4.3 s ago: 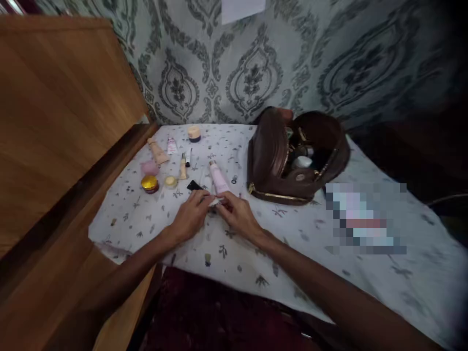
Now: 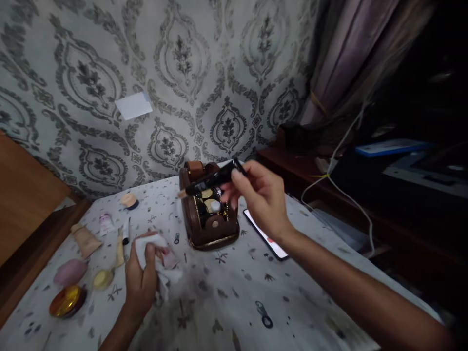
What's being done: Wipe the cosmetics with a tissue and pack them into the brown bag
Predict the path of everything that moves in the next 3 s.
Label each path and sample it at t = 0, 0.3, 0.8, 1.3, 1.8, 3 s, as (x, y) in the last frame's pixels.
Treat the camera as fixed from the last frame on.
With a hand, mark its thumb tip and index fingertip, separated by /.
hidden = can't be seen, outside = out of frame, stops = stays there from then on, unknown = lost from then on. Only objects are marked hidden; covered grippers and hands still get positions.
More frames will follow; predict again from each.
black cosmetic tube: (214, 179) (209, 157) (191, 166) hidden hidden hidden
white tissue: (156, 257) (166, 274) (171, 268) (170, 270) (162, 271) (152, 245)
left hand: (149, 243)/(154, 237) (164, 255)/(163, 268) (168, 250)/(165, 265) (169, 250)/(168, 265) (160, 246)/(161, 263) (154, 242)/(157, 230)
right hand: (228, 172)/(229, 185) (212, 152)/(214, 157) (195, 170)/(198, 176) (202, 182)/(202, 185) (203, 173)/(200, 177) (165, 260)/(160, 246)

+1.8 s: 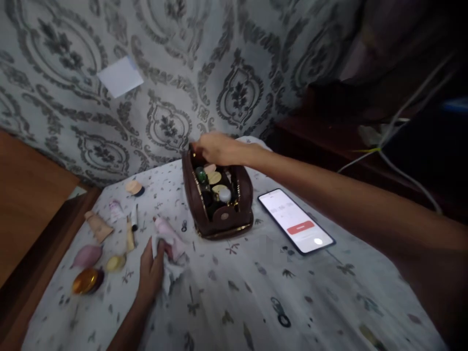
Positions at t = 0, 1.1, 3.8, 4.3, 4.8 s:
white tissue: (167, 265) (158, 236) (170, 260) (109, 250) (162, 273)
large pink tube with silver cap: (168, 235) (171, 241) (162, 248) (155, 284) (162, 264)
left hand: (163, 241)/(167, 257) (159, 233)/(162, 220) (163, 272)/(166, 243) (102, 238)/(114, 253) (165, 297)/(155, 255)
right hand: (207, 157)/(203, 162) (171, 252)/(166, 237) (157, 254)/(157, 254) (146, 271)/(147, 277) (161, 255)/(156, 261)

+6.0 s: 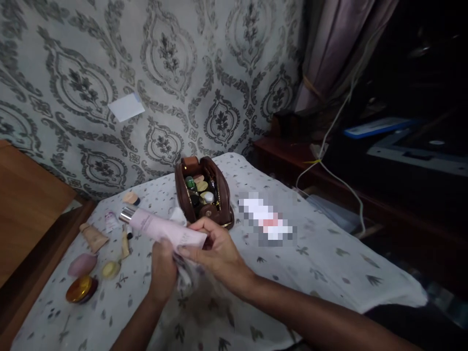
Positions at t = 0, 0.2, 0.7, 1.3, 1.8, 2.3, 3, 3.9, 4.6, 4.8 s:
white tissue: (181, 249) (204, 251) (194, 189) (182, 183) (181, 185) (182, 185) (181, 184) hidden (134, 259) (110, 254)
large pink tube with silver cap: (165, 230) (178, 211) (205, 179) (211, 157) hidden hidden hidden (190, 171) stops
left hand: (163, 232)/(176, 234) (197, 227)/(207, 233) (185, 186)/(191, 177) (194, 183)/(188, 172) (194, 182)/(189, 177) (194, 181)/(189, 176) (193, 179)/(188, 172) (163, 229)/(166, 221) (135, 260)/(137, 259) (113, 250)/(114, 254)
right hand: (174, 256)/(188, 237) (198, 209)/(200, 209) (223, 167)/(222, 172) (222, 150)/(218, 150) unknown

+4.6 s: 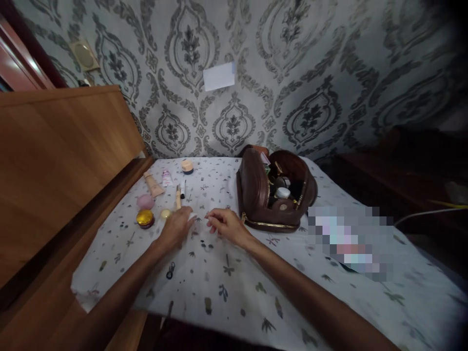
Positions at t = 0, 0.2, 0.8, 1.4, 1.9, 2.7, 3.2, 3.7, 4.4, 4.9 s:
white tissue: (192, 216) (174, 203) (178, 194) (185, 196) (209, 218) (181, 219) (188, 218) (209, 222) (195, 218) (195, 216)
slim beige tube with metallic cap: (178, 197) (178, 197) (184, 196) (191, 195) (215, 204) (199, 227) (200, 224) (208, 210) (201, 221) (202, 219)
left hand: (193, 217)/(193, 217) (177, 201)/(175, 205) (179, 199)/(176, 197) (191, 197)/(189, 195) (214, 217)/(210, 210) (187, 198)/(186, 203) (179, 193)/(193, 201) (219, 223)/(214, 203) (195, 202)/(198, 203) (185, 198)/(191, 194)
right hand: (208, 218)/(205, 222) (205, 223)/(201, 226) (209, 231)/(202, 231) (204, 225)/(203, 212) (209, 233)/(211, 213) (205, 236)/(202, 229) (205, 232)/(206, 231) (212, 224)/(212, 226) (208, 229)/(205, 232) (206, 232)/(207, 227)

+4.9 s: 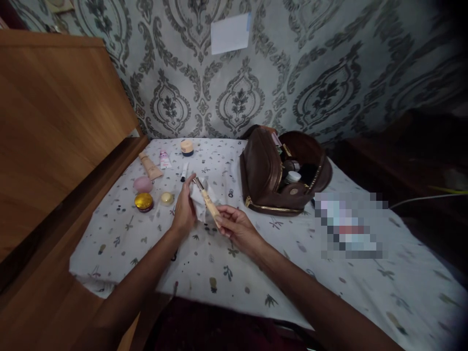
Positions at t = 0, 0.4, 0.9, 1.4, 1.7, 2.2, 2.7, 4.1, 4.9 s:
white tissue: (200, 200) (204, 203) (216, 217) (208, 209) (212, 227) (200, 236) (212, 240) (203, 219) (244, 194)
slim beige tube with metallic cap: (209, 203) (212, 205) (216, 192) (210, 202) (214, 218) (232, 210) (224, 235) (217, 219) (374, 167)
left hand: (190, 181)/(196, 176) (201, 184)/(200, 180) (223, 201)/(219, 200) (211, 190)/(210, 190) (223, 205)/(224, 209) (217, 222)/(219, 221) (233, 229)/(235, 225) (209, 191)/(205, 203) (256, 167)/(250, 171)
right hand: (214, 217)/(213, 211) (214, 219)/(212, 211) (220, 216)/(220, 214) (212, 223)/(211, 223) (227, 204)/(222, 204) (249, 190)/(251, 197) (220, 210)/(233, 216) (216, 226)/(217, 224) (394, 170)/(369, 165)

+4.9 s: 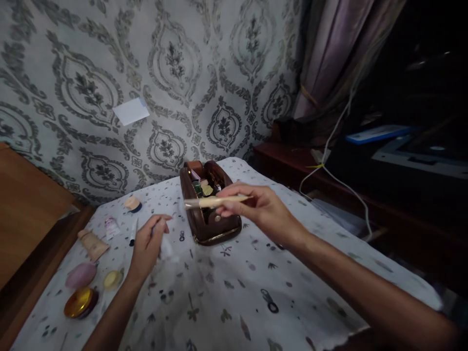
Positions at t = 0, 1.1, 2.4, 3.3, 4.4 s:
slim beige tube with metallic cap: (216, 202) (196, 170) hidden hidden hidden
left hand: (166, 218)/(171, 219) (198, 177)/(201, 176) (197, 177)/(201, 175) (177, 189)/(177, 185) (161, 241)/(160, 234)
right hand: (221, 203)/(217, 198) (195, 167)/(196, 167) (201, 174)/(195, 177) unknown

